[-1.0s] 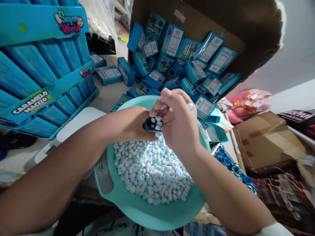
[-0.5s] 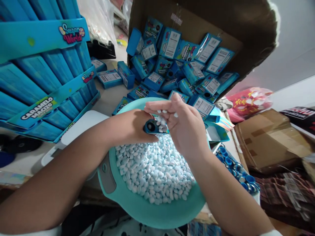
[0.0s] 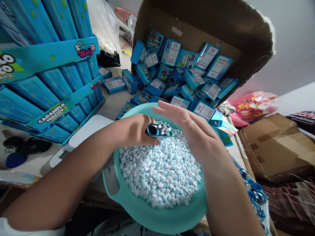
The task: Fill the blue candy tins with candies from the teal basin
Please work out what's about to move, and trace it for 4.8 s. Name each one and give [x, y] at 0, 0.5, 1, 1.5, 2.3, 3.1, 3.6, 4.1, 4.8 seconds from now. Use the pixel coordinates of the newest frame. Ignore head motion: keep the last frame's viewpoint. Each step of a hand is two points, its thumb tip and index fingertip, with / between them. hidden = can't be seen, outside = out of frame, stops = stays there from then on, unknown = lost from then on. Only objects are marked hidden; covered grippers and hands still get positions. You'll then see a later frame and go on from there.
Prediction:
left hand: [161, 142]/[155, 127] [159, 142]/[154, 138] [159, 144]/[154, 138] [160, 144]/[152, 137] [158, 143]/[151, 139] [158, 143]/[158, 129] [159, 142]/[159, 131] unknown
right hand: [174, 114]/[157, 105] [166, 127]/[162, 134] [170, 125]/[165, 126] [188, 118]/[181, 120] [179, 126]/[180, 136] [170, 89]/[170, 114] [164, 93]/[164, 116] [179, 81]/[156, 112] [152, 127]/[156, 134]

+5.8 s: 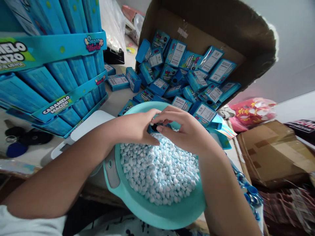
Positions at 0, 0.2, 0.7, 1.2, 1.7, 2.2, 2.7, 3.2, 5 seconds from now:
blue candy tin: [157, 128] [159, 127] [160, 130] [161, 133] [161, 133] [157, 130] [157, 131] [161, 129] [157, 128]
left hand: [160, 144]/[163, 117] [161, 142]/[163, 114] [155, 139]/[163, 132] [159, 145]/[163, 132] [158, 145]/[163, 134] [158, 144]/[161, 131] [159, 144]/[160, 132] [161, 141]/[164, 130] [158, 138]/[165, 124]
right hand: [160, 128]/[152, 128] [170, 123]/[162, 130] [164, 142]/[163, 141] [176, 112]/[173, 109] [163, 113]/[159, 110] [179, 99]/[179, 111] [200, 89]/[180, 117] [180, 104]/[171, 108] [175, 106]/[161, 106]

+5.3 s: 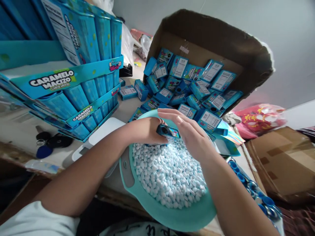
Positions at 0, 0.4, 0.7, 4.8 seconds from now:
blue candy tin: [168, 132] [164, 132] [169, 126] [156, 112]
left hand: [167, 140]/[166, 131] [168, 142]/[165, 136] [174, 136]/[173, 129] [152, 127]/[164, 114]
right hand: [174, 118]/[159, 119] [170, 131]/[166, 134] [184, 113]/[178, 115] [175, 117]/[165, 122]

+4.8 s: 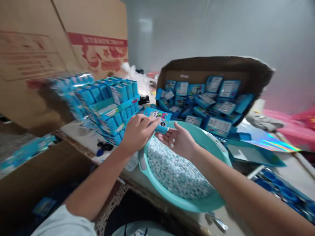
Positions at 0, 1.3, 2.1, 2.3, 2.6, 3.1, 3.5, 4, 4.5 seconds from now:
blue candy tin: [157, 120] [132, 134] [132, 134] [132, 134] [143, 126] [148, 126] [149, 126] [131, 134] [132, 135]
left hand: [154, 128]/[160, 119] [101, 148]/[101, 154] [118, 147]/[112, 143] [135, 143]/[121, 128] [140, 134]/[148, 125] [147, 133]/[156, 127] [146, 131]/[154, 123] [133, 144]/[122, 133] [100, 149]/[98, 150]
right hand: [174, 122]/[164, 126] [170, 154]/[173, 156] unknown

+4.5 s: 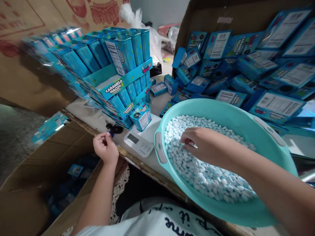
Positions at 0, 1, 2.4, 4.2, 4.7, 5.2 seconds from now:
blue candy tin: [142, 117] [142, 117] [142, 117] hidden [74, 18] [101, 50]
right hand: [185, 144]/[187, 148] [156, 113]/[154, 116] [182, 136]/[184, 133] [183, 137]/[180, 131] unknown

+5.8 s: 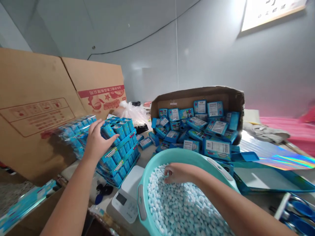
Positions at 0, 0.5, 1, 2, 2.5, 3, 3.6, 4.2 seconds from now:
blue candy tin: [109, 132] [113, 135] stops
blue candy tin: [218, 149] [218, 149] [219, 148] [179, 171] [164, 157] [160, 161] [167, 161] [171, 168]
left hand: [118, 134]/[108, 123] [118, 135]/[113, 129] [120, 144]/[114, 145] [183, 181]/[171, 155] [170, 164]/[161, 154] [169, 164]/[167, 156] [170, 171]/[172, 160] [169, 177]/[174, 166]
right hand: [166, 184]/[166, 178] [174, 147]/[174, 146] [201, 145]/[209, 139] [176, 168]/[176, 171] [166, 183]/[168, 178] [166, 200]/[163, 176] [171, 182]/[171, 176] [170, 150]/[176, 149]

